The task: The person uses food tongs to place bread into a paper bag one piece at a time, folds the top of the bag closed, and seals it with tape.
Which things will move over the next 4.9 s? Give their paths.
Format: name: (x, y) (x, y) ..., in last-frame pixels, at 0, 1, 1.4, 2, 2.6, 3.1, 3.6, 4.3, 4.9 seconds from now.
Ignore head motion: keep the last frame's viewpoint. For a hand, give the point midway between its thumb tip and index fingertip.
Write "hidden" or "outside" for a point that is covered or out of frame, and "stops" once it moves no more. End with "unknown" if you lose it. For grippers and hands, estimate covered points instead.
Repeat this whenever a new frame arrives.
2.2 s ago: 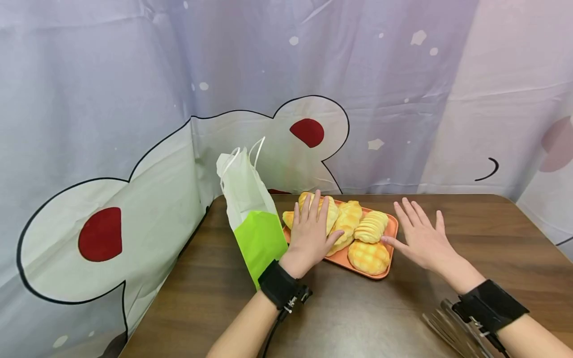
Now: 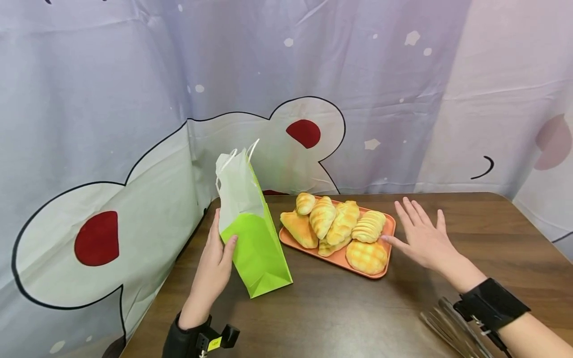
green paper bag: (251, 229) (220, 230) hidden hidden (222, 270) (229, 269) (243, 269) (247, 263) (245, 263)
left hand: (226, 221) (170, 227) unknown

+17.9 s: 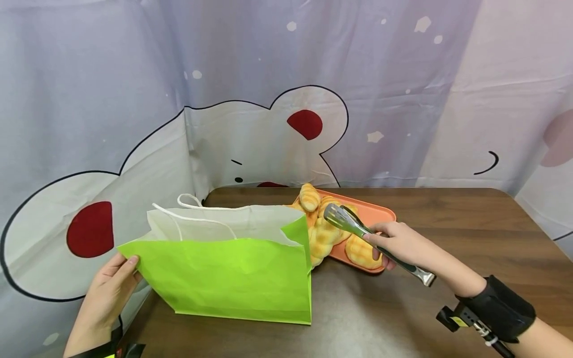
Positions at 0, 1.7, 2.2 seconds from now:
metal food tongs: (372, 239) (382, 219) hidden
long braided bread: (325, 236) (323, 176) hidden
right hand: (364, 240) (373, 218) unknown

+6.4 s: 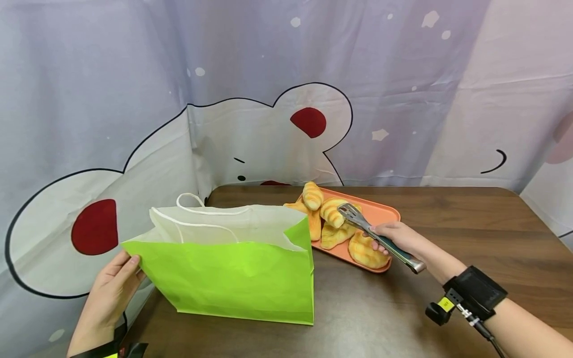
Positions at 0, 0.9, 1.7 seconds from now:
metal food tongs: (377, 236) (379, 217) (340, 237)
large striped croissant: (334, 213) (321, 176) (270, 187)
right hand: (371, 234) (370, 215) (338, 244)

